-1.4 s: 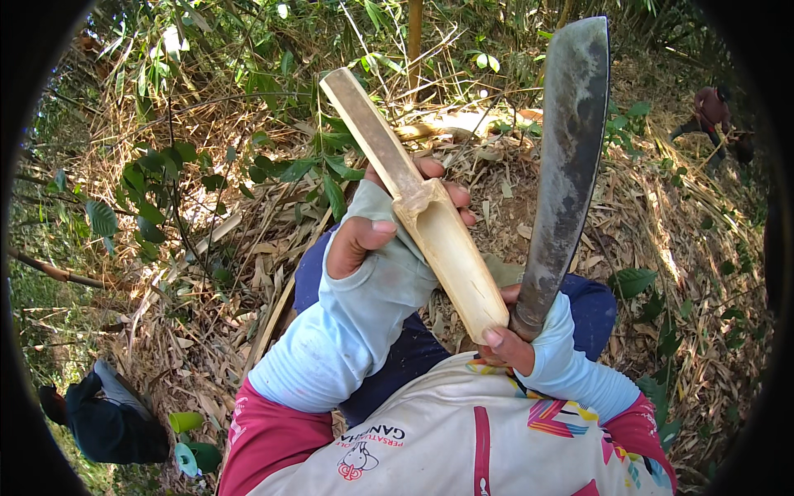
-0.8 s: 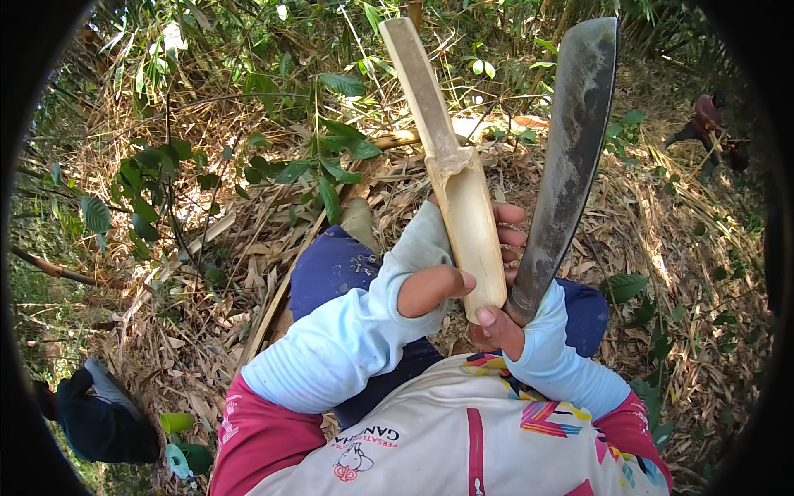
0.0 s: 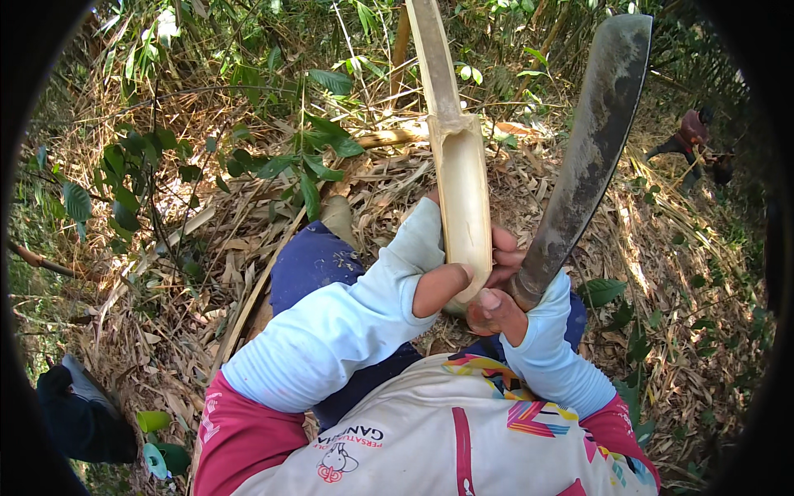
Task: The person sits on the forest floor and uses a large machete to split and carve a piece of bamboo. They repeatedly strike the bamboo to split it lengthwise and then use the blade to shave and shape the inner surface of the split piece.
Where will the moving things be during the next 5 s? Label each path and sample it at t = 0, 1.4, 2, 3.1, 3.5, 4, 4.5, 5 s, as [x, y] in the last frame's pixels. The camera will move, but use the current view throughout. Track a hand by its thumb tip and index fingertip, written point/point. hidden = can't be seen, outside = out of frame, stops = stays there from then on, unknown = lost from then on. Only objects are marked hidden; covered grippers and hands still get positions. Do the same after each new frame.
carved bamboo scoop: [458, 143] [460, 148] [465, 139] [414, 123] [342, 161] [356, 219] [478, 327] [492, 267]
large machete: [586, 176] [605, 184] [607, 183] [583, 171] [572, 159] [619, 157] [691, 170] [662, 135]
left hand: [468, 270]/[476, 202] [468, 270]/[479, 202] [491, 273]/[480, 196] [501, 283]/[436, 163] [460, 235]/[422, 201] [432, 245]/[449, 197] [484, 292]/[501, 243] [508, 331]/[495, 253]
right hand: [484, 296]/[501, 246] [496, 301]/[513, 262] [501, 299]/[518, 259] [484, 304]/[500, 261] [459, 289]/[484, 244] [500, 269]/[521, 226] [613, 252]/[622, 196] [603, 188]/[604, 146]

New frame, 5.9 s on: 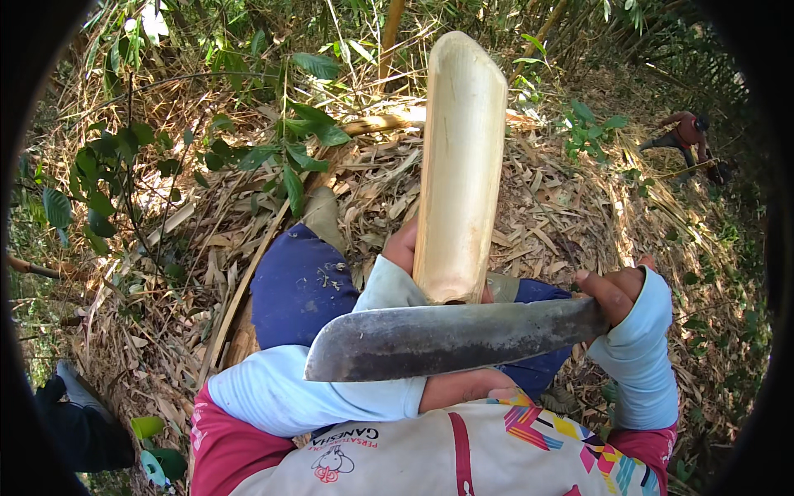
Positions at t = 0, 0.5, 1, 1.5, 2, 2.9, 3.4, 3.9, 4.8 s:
carved bamboo scoop: [455, 229] [466, 225] [466, 223] [455, 225] [445, 216] [449, 219] [464, 222] [474, 234] [462, 229]
large machete: [478, 336] [481, 327] [485, 325] [483, 332] [497, 327] [499, 315] [506, 315] stops
left hand: [500, 375]/[486, 266] [499, 383]/[479, 259] [499, 423]/[493, 274] [500, 389]/[450, 235] [494, 389]/[439, 222] [493, 370]/[452, 238] [499, 378]/[459, 237] [498, 377]/[462, 230] [490, 381]/[452, 222]
right hand: [590, 316]/[585, 278] [596, 308]/[590, 272] [596, 308]/[589, 274] [593, 317]/[588, 278] [598, 317]/[598, 279] [602, 317]/[601, 282] [602, 323]/[602, 287] [604, 326]/[600, 289] [598, 339]/[598, 292]

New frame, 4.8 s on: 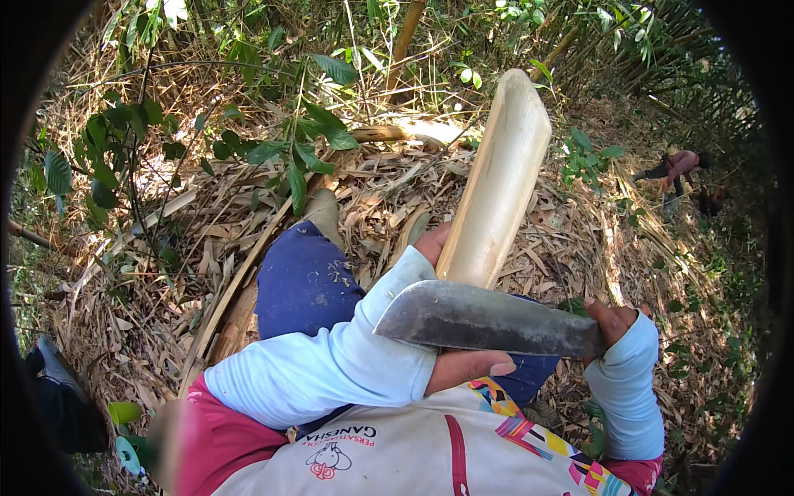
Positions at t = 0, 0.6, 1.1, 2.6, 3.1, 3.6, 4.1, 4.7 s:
carved bamboo scoop: [480, 233] [464, 222] [462, 225] [451, 230] [440, 219] stops
large machete: [502, 322] [499, 328] [504, 332] [484, 317] [481, 323] [472, 342] [460, 341] [450, 345]
left hand: [497, 373]/[470, 227] [491, 377]/[450, 210] [492, 384]/[448, 202] [489, 341]/[443, 212] [490, 356]/[422, 187] [477, 399]/[435, 193] [461, 407]/[430, 200] [473, 393]/[437, 224]
right hand: [587, 349]/[590, 304] [572, 380]/[579, 339] [573, 390]/[580, 350] [529, 406]/[538, 358] [526, 418]/[533, 366] [534, 427]/[530, 388] [516, 439]/[522, 388] [509, 436]/[515, 388]

